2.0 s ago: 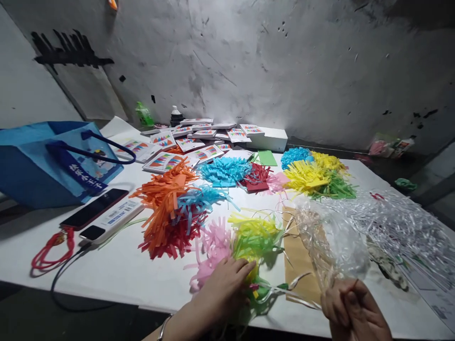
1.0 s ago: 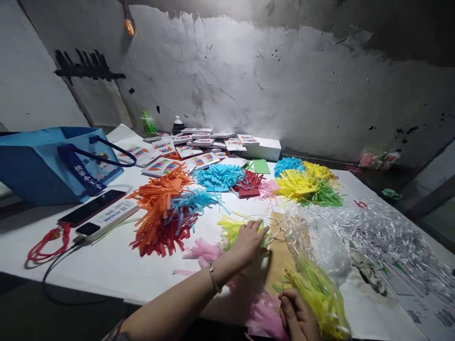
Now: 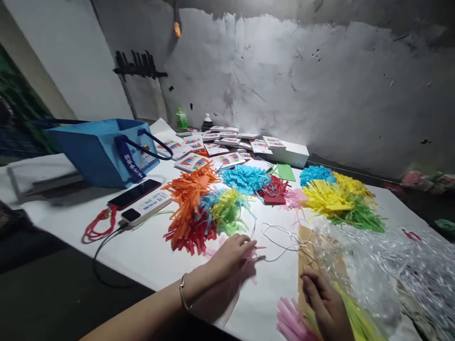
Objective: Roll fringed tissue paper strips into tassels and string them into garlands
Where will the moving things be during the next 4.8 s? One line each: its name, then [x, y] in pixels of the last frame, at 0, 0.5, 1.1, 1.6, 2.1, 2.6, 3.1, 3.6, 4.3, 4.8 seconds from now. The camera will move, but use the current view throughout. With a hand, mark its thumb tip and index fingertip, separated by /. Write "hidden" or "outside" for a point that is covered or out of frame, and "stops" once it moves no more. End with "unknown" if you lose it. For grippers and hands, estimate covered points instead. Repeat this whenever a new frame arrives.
needle with white ribbon: [304, 269] [271, 122] [256, 207] [250, 221] [252, 225] [244, 220] [229, 224] [233, 232] [234, 238] [237, 241]
pink paper tassel: [231, 254] [210, 232] stops
red paper tassel: [193, 235] [193, 235] [193, 235] [193, 235] [193, 235] [199, 231] [212, 238] [211, 253] [211, 258] [212, 264]
blue paper tassel: [206, 208] [206, 208] [206, 208] [226, 204] [214, 199] [199, 217] stops
left hand: [248, 263]/[258, 251] [319, 268]/[320, 244] [248, 210]/[249, 204] [223, 206]/[226, 205] [200, 194]/[206, 189] [200, 216]/[206, 218] [215, 233]/[223, 224] [220, 237]/[227, 233] [223, 249]/[233, 245] [227, 257]/[238, 249]
right hand: [304, 278]/[299, 280] [267, 124]/[269, 129] [256, 206]/[258, 212] [247, 222]/[248, 231] [252, 224]/[253, 232] [244, 225]/[243, 225] [232, 224]/[230, 226] [231, 233]/[230, 244] [233, 236]/[233, 242] [237, 240]/[235, 250]

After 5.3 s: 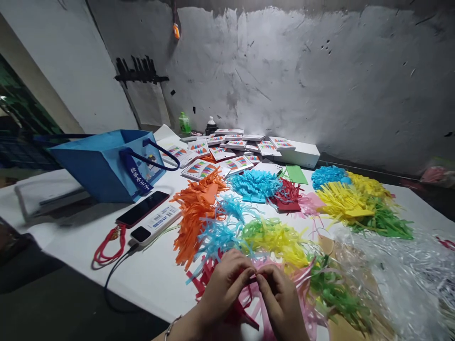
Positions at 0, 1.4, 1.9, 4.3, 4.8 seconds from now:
needle with white ribbon: [256, 273] [279, 256] [267, 258] hidden hidden
red paper tassel: [238, 303] [331, 294] stops
blue paper tassel: [216, 237] [229, 232] [238, 281] stops
left hand: [253, 267]/[254, 280] [229, 235]/[230, 241] [229, 254]/[237, 249] [253, 268]/[252, 268] [248, 273]/[250, 276]
right hand: [259, 276]/[254, 281] [277, 260]/[281, 251] [266, 263]/[262, 267] unknown

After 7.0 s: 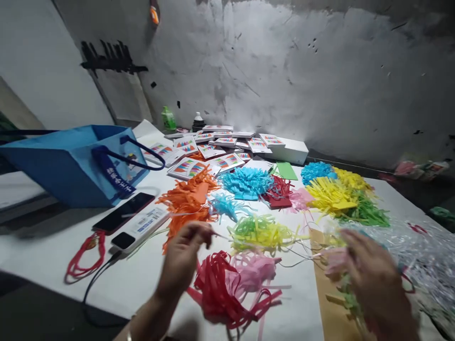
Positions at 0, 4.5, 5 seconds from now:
blue paper tassel: [363, 239] [377, 272] [377, 272]
orange paper tassel: [178, 232] [249, 306] [254, 313]
left hand: [221, 239]/[219, 244] [259, 288]/[257, 288] [262, 296]/[262, 298]

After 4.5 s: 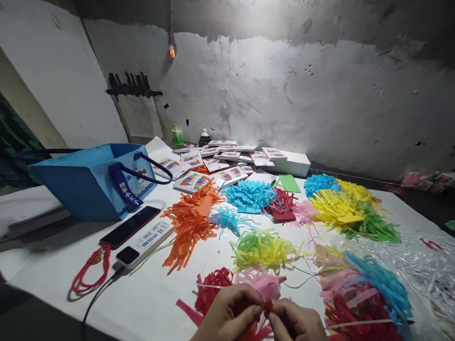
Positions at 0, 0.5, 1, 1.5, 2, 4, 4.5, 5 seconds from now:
needle with white ribbon: hidden hidden [262, 305] [274, 289] [313, 299] hidden hidden [290, 278]
green paper tassel: [249, 248] [249, 248] [249, 248] [249, 248] [249, 248] [258, 248] [255, 259] [270, 318]
yellow paper tassel: [274, 251] [274, 251] [274, 251] [274, 251] [274, 251] [248, 228] stops
pink paper tassel: [259, 283] [259, 283] [259, 283] [259, 283] hidden [222, 250] [219, 245] [219, 245]
red paper tassel: [212, 290] [212, 290] [212, 290] [212, 290] hidden [202, 277] [196, 267] [196, 267]
orange paper tassel: [252, 324] [258, 332] [255, 328] [338, 311] [345, 304] stops
left hand: [262, 307]/[261, 307] [265, 315]/[266, 319] [256, 291]/[255, 302] [257, 275]/[259, 283] unknown

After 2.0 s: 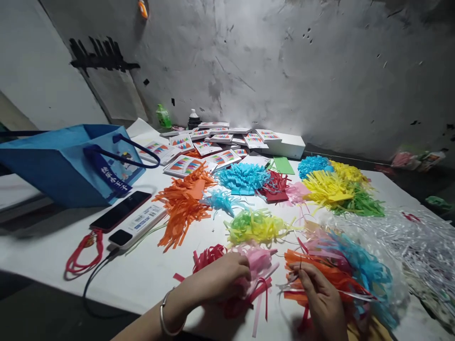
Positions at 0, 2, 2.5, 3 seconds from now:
needle with white ribbon: [299, 267] hidden hidden [278, 251]
green paper tassel: [243, 227] [249, 226] [246, 236] [257, 286]
yellow paper tassel: [265, 228] [235, 207] [230, 208] [230, 208]
red paper tassel: hidden [192, 254] [185, 245] [185, 245]

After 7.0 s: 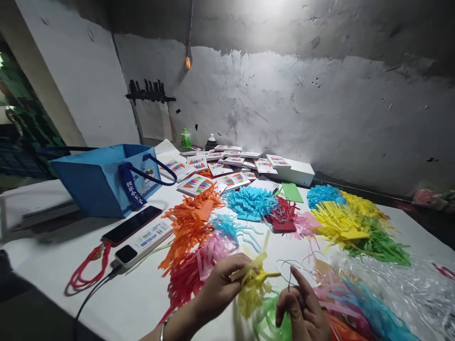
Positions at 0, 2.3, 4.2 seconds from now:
needle with white ribbon: [289, 282] [267, 314] [229, 263]
yellow paper tassel: [253, 282] [242, 323] hidden
left hand: [255, 277]/[258, 280] [257, 316]/[264, 324] [213, 245]/[215, 253]
right hand: [288, 290]/[280, 276] [267, 321]/[267, 303] unknown

